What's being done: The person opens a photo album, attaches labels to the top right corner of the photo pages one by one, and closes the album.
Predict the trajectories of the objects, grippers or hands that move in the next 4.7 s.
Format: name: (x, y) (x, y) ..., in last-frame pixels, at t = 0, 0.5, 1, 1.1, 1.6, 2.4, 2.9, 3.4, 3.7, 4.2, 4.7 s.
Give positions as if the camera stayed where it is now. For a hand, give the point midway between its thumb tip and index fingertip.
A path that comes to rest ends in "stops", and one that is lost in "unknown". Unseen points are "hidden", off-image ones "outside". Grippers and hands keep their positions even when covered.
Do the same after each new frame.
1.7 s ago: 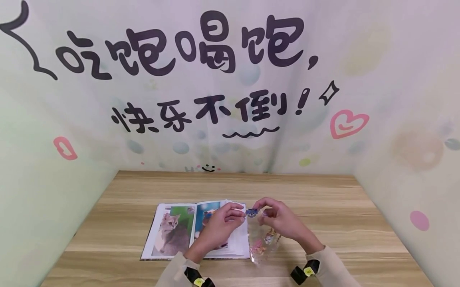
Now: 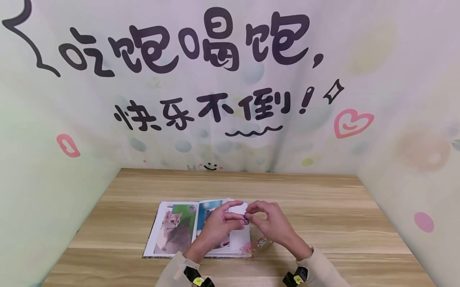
small blue sticker: (247, 218) (248, 220) (248, 222) (247, 222) (247, 223) (247, 223) (250, 218) (254, 217) (258, 216) (258, 214) (257, 212)
transparent sticker sheet: (252, 239) (256, 242) (257, 243) (257, 243) (256, 243) (256, 244) (255, 247) (257, 247) (257, 246) (256, 246) (263, 244)
left hand: (243, 211) (245, 214) (244, 215) (244, 215) (244, 217) (245, 217) (245, 218) (245, 219) (243, 218) (243, 220) (247, 221)
right hand: (245, 214) (244, 217) (244, 220) (244, 220) (244, 220) (245, 220) (248, 216) (251, 216) (257, 212) stops

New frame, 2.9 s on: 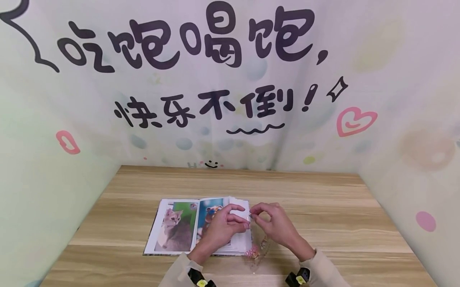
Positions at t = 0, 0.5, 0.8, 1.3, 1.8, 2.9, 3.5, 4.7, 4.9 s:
small blue sticker: (251, 217) (255, 216) (259, 214) (259, 212) (258, 210) (263, 209) (266, 210) (261, 212) (260, 212)
transparent sticker sheet: (256, 246) (261, 247) (262, 246) (261, 246) (268, 245) (279, 248) (283, 252) (285, 259) (285, 259)
left hand: (246, 216) (246, 218) (245, 217) (244, 218) (248, 219) (258, 219) (263, 221) (231, 208) (227, 210)
right hand: (249, 215) (253, 214) (259, 211) (260, 209) (260, 211) (264, 208) (268, 208) (262, 209) (261, 209)

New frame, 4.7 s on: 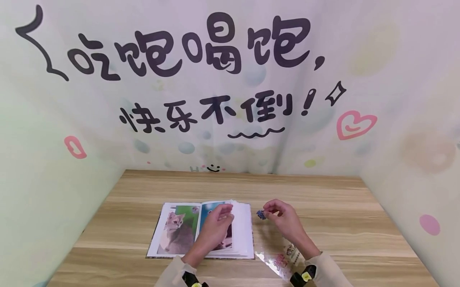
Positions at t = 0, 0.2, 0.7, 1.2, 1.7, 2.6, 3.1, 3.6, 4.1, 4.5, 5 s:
small blue sticker: (262, 214) (261, 214) (260, 214) (259, 215) (257, 215) (243, 210) (232, 207) (226, 207) stops
left hand: (233, 211) (229, 212) (225, 218) (221, 221) (226, 227) (230, 228) stops
right hand: (263, 212) (262, 212) (262, 212) (261, 212) (258, 213) (244, 207) (234, 203) (227, 203) stops

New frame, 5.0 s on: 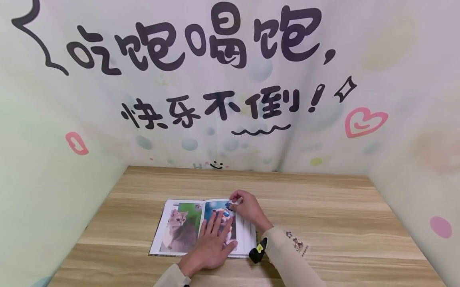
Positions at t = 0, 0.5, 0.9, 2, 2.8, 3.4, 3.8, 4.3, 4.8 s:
right hand: (230, 203) (228, 202) (232, 201) (245, 211) (239, 222) stops

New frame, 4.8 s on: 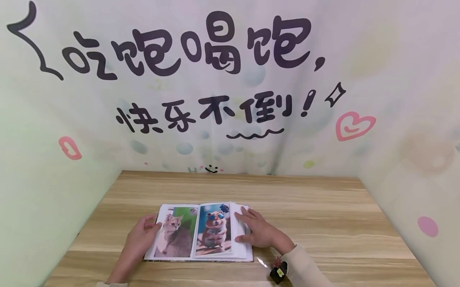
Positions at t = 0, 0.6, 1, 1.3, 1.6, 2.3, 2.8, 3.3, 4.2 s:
photo album: (200, 232) (200, 232) (199, 232) (199, 230) (200, 230) (205, 229) (213, 230) (218, 231) (224, 229)
left hand: (157, 219) (156, 219) (154, 217) (155, 213) (156, 210) (169, 206) (187, 204) (196, 203) (224, 210)

